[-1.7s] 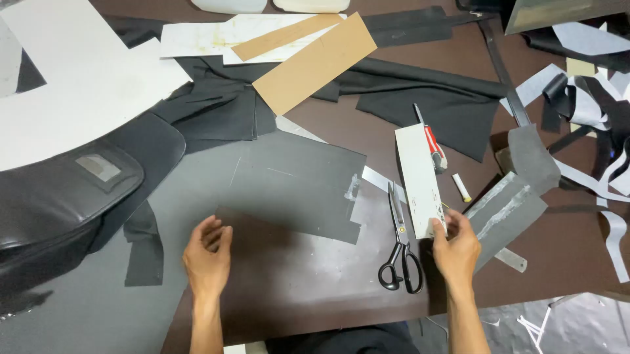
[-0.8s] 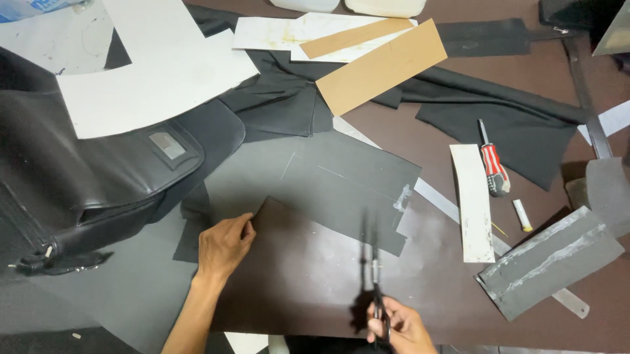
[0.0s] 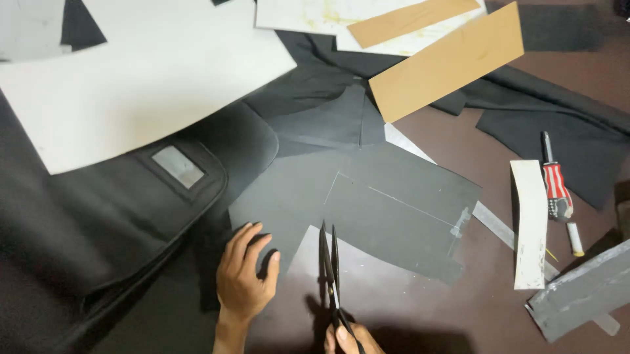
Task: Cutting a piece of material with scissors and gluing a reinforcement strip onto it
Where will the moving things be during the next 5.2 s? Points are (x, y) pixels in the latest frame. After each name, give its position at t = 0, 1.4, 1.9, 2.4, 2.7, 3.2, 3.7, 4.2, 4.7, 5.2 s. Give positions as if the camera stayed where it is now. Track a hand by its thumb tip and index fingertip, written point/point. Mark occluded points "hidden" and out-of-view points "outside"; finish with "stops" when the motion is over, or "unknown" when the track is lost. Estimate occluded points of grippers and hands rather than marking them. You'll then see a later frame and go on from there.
black-handled scissors: hidden (308, 258) (305, 258) (306, 256) (307, 255) (312, 243) (315, 235) (318, 235) (483, 277) (557, 275)
left hand: (275, 256)/(271, 243) (287, 256)/(296, 234) (290, 259)/(295, 236) (290, 258)/(295, 236) (291, 258)/(295, 237) (290, 261)/(292, 239) (288, 259)/(292, 239) (293, 258)/(291, 241) (375, 255)/(362, 243) (443, 246)/(423, 220)

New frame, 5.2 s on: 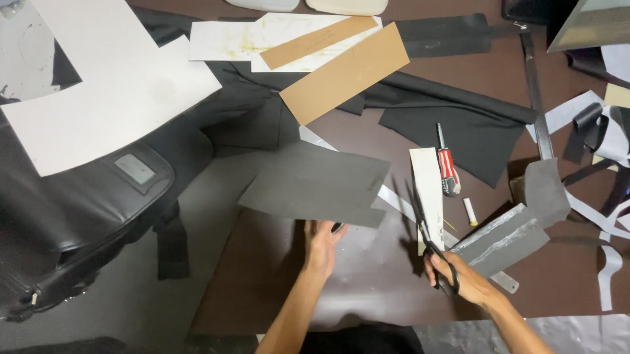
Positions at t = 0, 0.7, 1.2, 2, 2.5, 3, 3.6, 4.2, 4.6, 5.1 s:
black-handled scissors: (426, 238) (401, 230) (392, 218) (390, 217) (391, 217) (374, 210) (374, 210) (354, 203) (353, 202) (340, 198)
dark grey rectangular piece of material: (310, 197) (307, 212) (309, 212) (308, 212) (309, 213) (308, 212) (307, 212) (306, 214) stops
left hand: (329, 217)/(323, 197) (335, 236)/(322, 228) (339, 234)/(325, 227) (338, 236)/(325, 229) (339, 235)/(326, 230) (340, 235)/(330, 229) (340, 234)/(330, 230) (339, 233)/(337, 231) stops
right hand: (431, 256)/(433, 279) (419, 251)/(436, 258) (411, 239)/(430, 239) (412, 239)/(435, 239) (409, 238)/(434, 237) (388, 233)/(411, 230) (387, 228)/(412, 229) (365, 227)/(395, 216) (365, 225)/(396, 215) (349, 222)/(379, 207)

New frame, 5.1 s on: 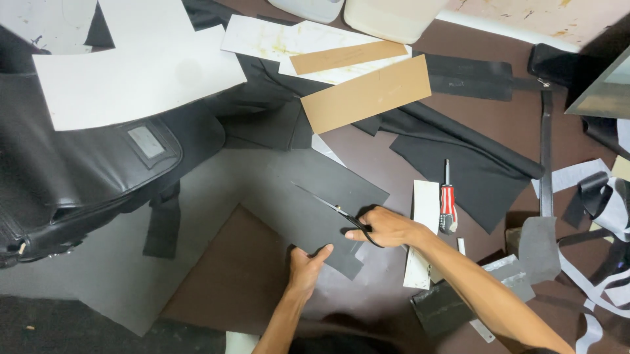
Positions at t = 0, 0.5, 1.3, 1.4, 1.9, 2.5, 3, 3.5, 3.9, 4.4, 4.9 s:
black-handled scissors: (341, 210) (337, 207) (324, 200) (324, 199) (317, 195) (312, 191) (310, 190) (311, 190) (325, 206) (375, 244) (374, 271)
dark grey rectangular piece of material: (301, 219) (302, 219) (301, 221) (300, 220) (301, 221) (302, 221) (303, 222) (303, 223) (302, 233) (285, 225) (290, 248)
left hand: (331, 245)/(330, 239) (331, 245)/(329, 238) (331, 245)/(327, 239) (331, 246)/(328, 239) (330, 246)/(328, 238) (330, 246)/(326, 234) (330, 246)/(326, 236) (331, 249)/(327, 238) (326, 260)/(320, 250) (310, 251)/(302, 257) (307, 280)/(307, 270)
right hand: (345, 236)/(377, 227) (342, 232)/(374, 227) (327, 222)/(359, 218) (328, 222)/(360, 217) (319, 217)/(353, 211) (315, 212)/(348, 206) (313, 211)/(347, 205) (314, 211)/(347, 204) (333, 227)/(362, 239) (341, 267)/(355, 278) (336, 292)/(347, 305)

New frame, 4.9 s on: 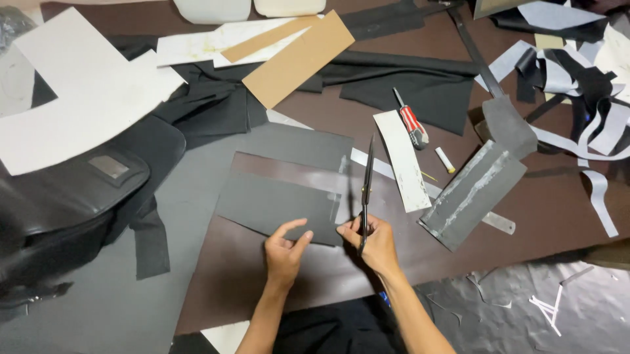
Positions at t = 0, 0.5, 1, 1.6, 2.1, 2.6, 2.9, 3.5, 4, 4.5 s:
black-handled scissors: (366, 195) (328, 280) (325, 263) (321, 253) (323, 251) (330, 242) (331, 241) (334, 241) (361, 242) (395, 216)
dark grey rectangular piece of material: (280, 207) (253, 212) (256, 211) (253, 201) (256, 199) (266, 209) (265, 209) (271, 213) (268, 227) (261, 222)
left hand: (309, 235)/(305, 226) (307, 233)/(291, 217) (310, 230)/(295, 213) (306, 221)/(292, 203) (308, 220)/(294, 203) (319, 233)/(305, 213) (319, 234)/(305, 214) (322, 239)/(310, 219) (295, 254)/(297, 245) (292, 257)/(293, 247)
right hand: (340, 232)/(355, 239) (322, 317)/(325, 318) (314, 297)/(324, 305) (312, 287)/(321, 297) (311, 280)/(327, 299) (317, 273)/(324, 284) (317, 271)/(328, 286) (320, 269)/(328, 290) (358, 268)/(361, 289) (389, 243)/(407, 243)

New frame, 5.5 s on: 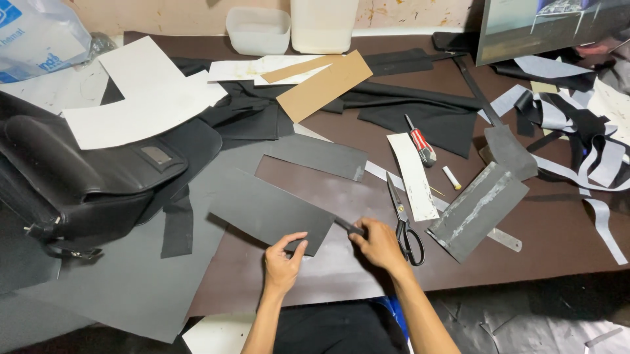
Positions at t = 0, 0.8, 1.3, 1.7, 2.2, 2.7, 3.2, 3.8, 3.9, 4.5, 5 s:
white reinforcement strip: (413, 176) (413, 176) (413, 176) (412, 168) (409, 176) (328, 275) (324, 238) (324, 222) stops
dark grey rectangular piece of material: (271, 211) (281, 216) (307, 218) (310, 212) stops
tin of amber glue: (488, 154) (488, 154) (488, 154) (488, 154) (488, 154) (488, 154) (488, 154) (496, 148) (495, 145) (502, 86) (335, 258)
grey glue-stained cover scrap: (510, 151) (510, 151) (510, 151) (510, 151) (510, 151) (510, 151) (510, 151) (503, 137) (501, 136) (515, 92) (340, 245)
left hand: (304, 242)/(306, 235) (314, 244)/(310, 239) (264, 225)/(230, 208) (259, 221)/(251, 214) (256, 223)/(252, 213) (284, 263)/(283, 256) (270, 246)/(269, 240) (266, 232)/(259, 228) (266, 233)/(260, 229) (270, 234)/(262, 227) (357, 271)/(333, 229)
right hand: (352, 236)/(359, 236) (366, 266)/(364, 255) (354, 233)/(368, 244) (411, 188)/(433, 179) (421, 189)/(423, 187) (348, 272)/(356, 273) (369, 238)/(378, 233) (483, 152)/(532, 135) (483, 154)/(522, 136) (491, 116)/(529, 78) (350, 267)/(340, 226)

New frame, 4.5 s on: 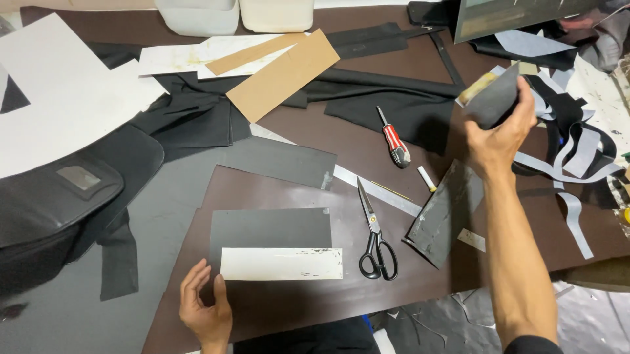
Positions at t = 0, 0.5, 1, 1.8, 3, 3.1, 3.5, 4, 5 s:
white reinforcement strip: (282, 264) (282, 264) (282, 264) (282, 264) (282, 264) (282, 264) (278, 269) (277, 271) (229, 300)
tin of amber glue: (480, 93) (297, 302) (298, 300) (267, 249) (284, 205) stops
grey glue-stained cover scrap: (494, 98) (301, 290) (356, 233) (434, 230) (386, 211) stops
small white glue spreader: (426, 178) (426, 178) (426, 178) (426, 178) (295, 198) (291, 196) (297, 194) (313, 202) (292, 245)
left hand: (222, 276)/(213, 269) (322, 313)/(295, 264) (312, 322)/(283, 286) (285, 268)/(245, 237) (288, 227)/(266, 190) (288, 228)/(266, 188) (261, 261)/(219, 239) (241, 272)/(218, 251) (228, 238)/(230, 219)
right hand: (467, 126)/(511, 86) (312, 319)/(299, 272) (392, 226)/(383, 232) (463, 222)/(465, 210) (299, 201)/(299, 192) (291, 200)/(290, 192) (295, 196)/(296, 188) (315, 198)/(318, 190) (300, 238)/(300, 228)

